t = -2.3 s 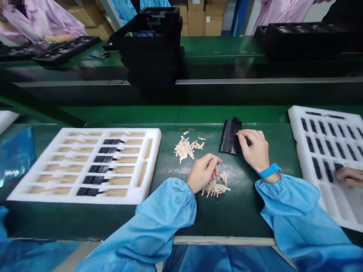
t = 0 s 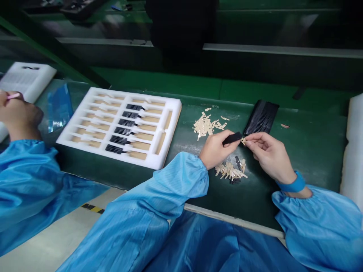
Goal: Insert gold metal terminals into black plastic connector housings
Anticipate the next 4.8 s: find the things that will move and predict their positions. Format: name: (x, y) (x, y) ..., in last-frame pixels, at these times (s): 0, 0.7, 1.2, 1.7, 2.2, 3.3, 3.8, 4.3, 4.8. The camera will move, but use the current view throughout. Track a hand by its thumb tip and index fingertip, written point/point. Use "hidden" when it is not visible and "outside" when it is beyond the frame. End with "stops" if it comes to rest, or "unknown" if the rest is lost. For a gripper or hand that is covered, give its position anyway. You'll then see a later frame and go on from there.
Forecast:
black plastic connector housing: (232, 138) (236, 145) (237, 143) (236, 145) (234, 140) (220, 128) (211, 122) (238, 147) (233, 138)
small gold terminal: (244, 141) (246, 144) (246, 142) (245, 142) (244, 143) (231, 127) (224, 119) hidden hidden
left hand: (239, 142)/(237, 142) (233, 147)/(239, 147) (236, 146)/(243, 139) (233, 146)/(234, 147) (237, 145)/(244, 136) (231, 128)/(225, 129) (223, 123)/(221, 124) (240, 148)/(239, 141) (236, 141)/(237, 138)
right hand: (245, 142)/(246, 141) (243, 145)/(246, 141) (244, 144)/(248, 141) (241, 146)/(242, 146) (245, 143)/(244, 143) (242, 146)/(237, 145) (259, 136)/(252, 138) (244, 145)/(246, 153) (249, 140)/(254, 140)

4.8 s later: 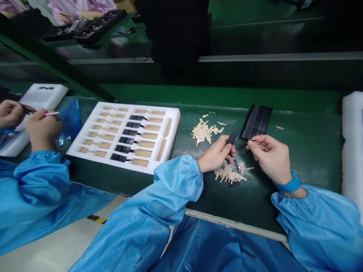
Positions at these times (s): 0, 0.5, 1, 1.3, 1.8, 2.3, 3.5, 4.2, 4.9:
black plastic connector housing: (230, 141) (239, 145) stops
left hand: (234, 144)/(235, 141) (238, 151)/(240, 145) (238, 152)/(241, 145) (238, 153)/(241, 145) (238, 153)/(241, 145) (238, 154)/(241, 145) (238, 154)/(242, 146) (239, 154)/(242, 146) (243, 151)/(240, 149)
right hand: (245, 143)/(251, 142) (241, 145)/(247, 146) (241, 145)/(248, 147) (240, 145)/(248, 147) (241, 144)/(248, 147) (241, 145)/(247, 147) stops

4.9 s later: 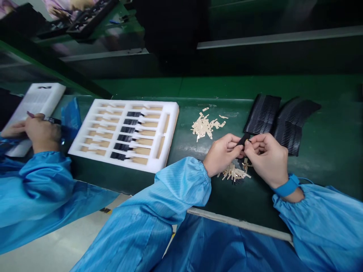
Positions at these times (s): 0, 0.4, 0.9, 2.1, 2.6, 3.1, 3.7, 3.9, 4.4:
black plastic connector housing: (243, 141) (240, 139) (243, 140) (244, 141) (246, 144) (248, 146) (242, 143) stops
left hand: (246, 147)/(243, 144) (246, 139)/(239, 143) (240, 145)/(245, 137) (247, 150)/(245, 144) unknown
right hand: (245, 143)/(250, 143) (261, 137)/(263, 133) (248, 143)/(249, 138) (252, 144)/(254, 143) unknown

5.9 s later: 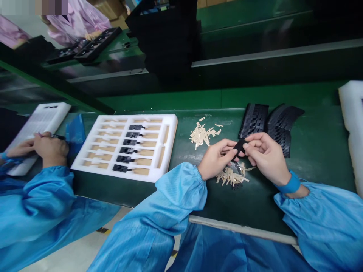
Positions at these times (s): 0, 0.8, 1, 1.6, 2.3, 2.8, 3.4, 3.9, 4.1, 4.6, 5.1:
black plastic connector housing: (239, 146) (237, 150) (236, 149) (238, 151) (239, 157) (239, 152) (235, 157) (249, 139) hidden hidden hidden
left hand: (240, 151)/(240, 148) (240, 150)/(235, 149) (239, 149)/(234, 148) (242, 151)/(237, 150) (241, 156)/(237, 154) (240, 152)/(237, 150) (233, 139)/(232, 147) (226, 136)/(230, 145) (227, 136)/(231, 145) (228, 137)/(230, 146) (230, 139)/(232, 147)
right hand: (241, 145)/(246, 144) (244, 148)/(247, 146) (251, 144)/(254, 142) (250, 141)/(252, 145) (249, 145)/(241, 151) (242, 150)/(237, 143) (242, 147)/(245, 149) (259, 134)/(257, 141) (262, 133)/(262, 139) (248, 141)/(251, 137) (274, 103)/(272, 102)

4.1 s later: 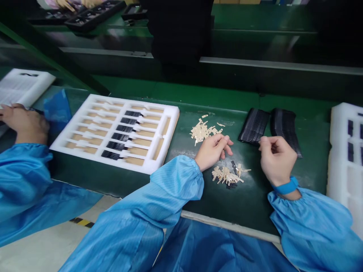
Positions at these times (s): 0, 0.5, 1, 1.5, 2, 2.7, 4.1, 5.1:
long curved stack of black housings: (285, 129) (285, 129) (283, 135) (283, 144) (290, 144) (287, 143) stops
left hand: (228, 136)/(231, 145) (229, 137)/(230, 146) (231, 139)/(231, 147) (236, 139)/(230, 147) (236, 141)/(227, 145) (239, 142)/(230, 147) (231, 139)/(231, 147) (231, 136)/(233, 145)
right hand: (262, 138)/(260, 143) (248, 143)/(251, 140) (275, 111)/(272, 109) (282, 120)/(275, 116) (272, 115)/(272, 110) unknown

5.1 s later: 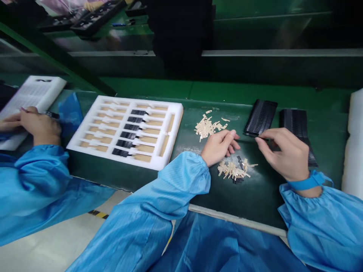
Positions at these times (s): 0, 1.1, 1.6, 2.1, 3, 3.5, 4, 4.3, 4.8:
black plastic connector housing: (252, 135) (236, 142) (231, 138) (230, 137) (220, 129) (231, 139) (233, 143) (234, 143) (209, 121)
small gold terminal: hidden hidden hidden (239, 142) (245, 140) (244, 143) (243, 143) (234, 134) (219, 119)
left hand: (237, 131)/(239, 140) (251, 151)/(245, 145) (241, 142)/(233, 144) (239, 141)/(236, 140) (222, 137)/(225, 137) (240, 142)/(240, 139) (233, 147)/(238, 143) (233, 148)/(239, 144) (220, 122)/(220, 121)
right hand: (256, 141)/(257, 139) (245, 146)/(244, 151) (244, 145)/(243, 147) (241, 145)/(241, 147) (248, 143)/(246, 147) (248, 145)/(246, 148) (245, 145)/(243, 147) (245, 145)/(242, 146) (250, 140)/(244, 137)

